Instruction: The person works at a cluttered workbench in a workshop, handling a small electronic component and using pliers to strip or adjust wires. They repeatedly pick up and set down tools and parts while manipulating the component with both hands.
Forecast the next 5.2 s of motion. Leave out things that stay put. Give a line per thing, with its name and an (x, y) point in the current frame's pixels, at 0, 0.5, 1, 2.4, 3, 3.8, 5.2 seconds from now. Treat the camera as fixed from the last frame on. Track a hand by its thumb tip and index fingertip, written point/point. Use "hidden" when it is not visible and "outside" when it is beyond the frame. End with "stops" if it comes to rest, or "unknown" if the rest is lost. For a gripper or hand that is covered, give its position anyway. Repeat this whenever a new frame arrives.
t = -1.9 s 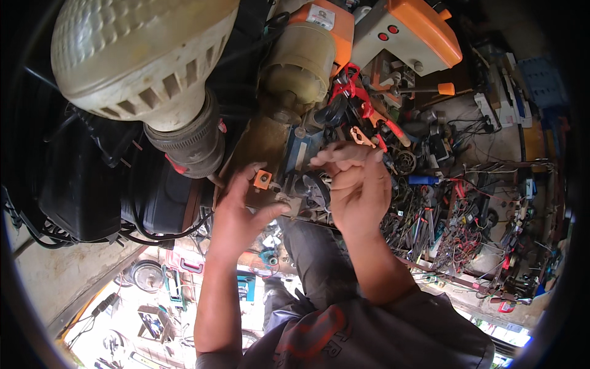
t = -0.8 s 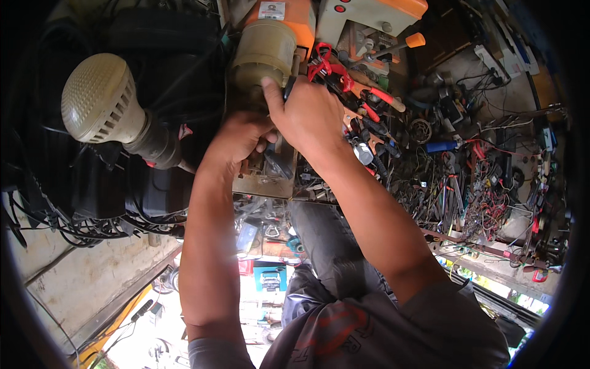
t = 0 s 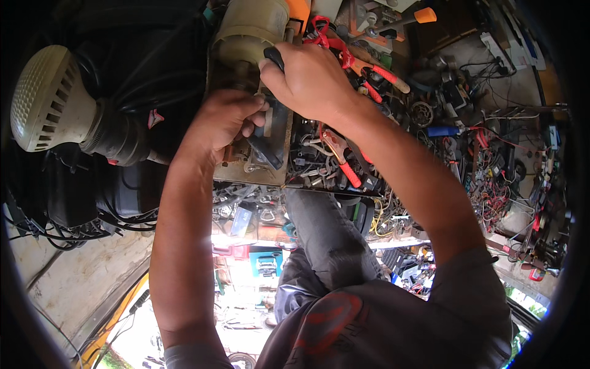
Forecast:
black clamp wing knob: (275, 58) (276, 63) (270, 71) (272, 61) (282, 71) (272, 67) (272, 67)
left hand: (263, 100)/(266, 109) (263, 101)/(266, 111) (262, 99)/(267, 115) (263, 99)/(267, 115) (266, 100)/(268, 114) (243, 114)/(245, 110) (273, 166)/(253, 133)
right hand: (262, 66)/(282, 68) (271, 72)/(265, 50) (278, 73)/(260, 61) (277, 64)/(270, 44) (291, 93)/(267, 59) (283, 102)/(269, 66) (321, 90)/(310, 81)

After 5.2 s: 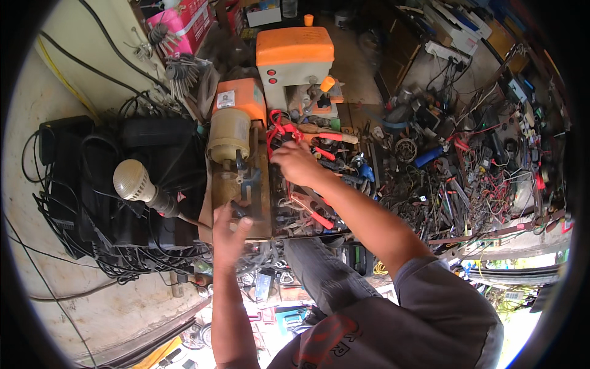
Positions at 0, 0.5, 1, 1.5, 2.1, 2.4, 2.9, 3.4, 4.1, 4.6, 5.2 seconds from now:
left hand: (252, 219)/(240, 203) (252, 218)/(243, 205) (250, 220)/(237, 204) (254, 221)/(239, 204) (253, 221)/(238, 204) (253, 221)/(238, 204) (253, 221)/(230, 197) (250, 227)/(232, 204) (225, 293)/(206, 282) (129, 355)/(121, 356) (112, 343)/(105, 348)
right hand: (287, 165)/(278, 160) (279, 185)/(277, 170) (267, 146)/(267, 150) (261, 145)/(263, 148) (260, 142)/(264, 149) (260, 142)/(264, 149) (262, 137)/(264, 146) (253, 150)/(255, 147) (252, 157)/(249, 155) (253, 139)/(253, 133) (247, 150)/(247, 148)

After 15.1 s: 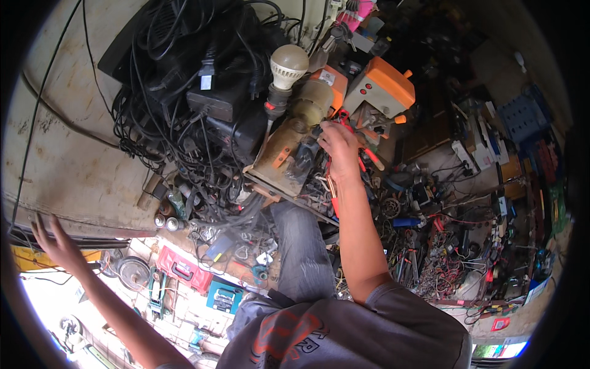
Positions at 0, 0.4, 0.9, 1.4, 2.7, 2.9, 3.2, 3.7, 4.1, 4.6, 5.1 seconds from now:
small silver key: hidden hidden hidden hidden (337, 139) (335, 143) (310, 123) (309, 129) stops
black clamp wing knob: (315, 132) (315, 132) (329, 141) (340, 148) (320, 128) stops
blue-grey key cutter carriage: (304, 157) (304, 157) (321, 164) (316, 167) (329, 152) (329, 152) (319, 145) (312, 147) (310, 148) stops
left hand: (54, 214)/(37, 208) (312, 178)/(299, 148) (337, 210)/(341, 182) (337, 208)/(341, 186) (337, 143)/(338, 155) (338, 151)/(333, 160) (337, 162)/(328, 167) (339, 166)/(328, 172) stops
right hand: (326, 125)/(322, 123) (331, 125)/(324, 126) (344, 142)/(341, 151) (341, 145)/(340, 152) (341, 154)/(332, 144) (344, 141)/(337, 136) (318, 125)/(316, 121) (320, 131)/(316, 126) stops

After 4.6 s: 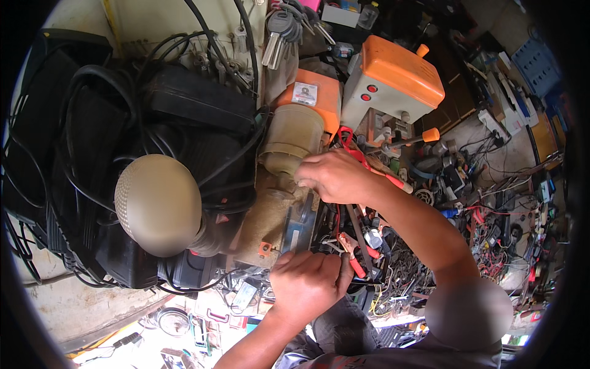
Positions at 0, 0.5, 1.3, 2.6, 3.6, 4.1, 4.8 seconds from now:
small silver key: (297, 186) (297, 186) (342, 172) (309, 318) (374, 277) stops
flat metal file: (360, 235) (360, 235) (360, 235) (355, 214) (375, 272) stops
left hand: (341, 258)/(330, 271) (342, 258)/(330, 271) (337, 253)/(328, 260) (310, 325)/(309, 319) (374, 280)/(374, 282) stops
right hand: (313, 184)/(307, 181) (311, 184)/(306, 180) (354, 181)/(348, 178) (371, 248)/(371, 242) (388, 299)/(386, 289) stops

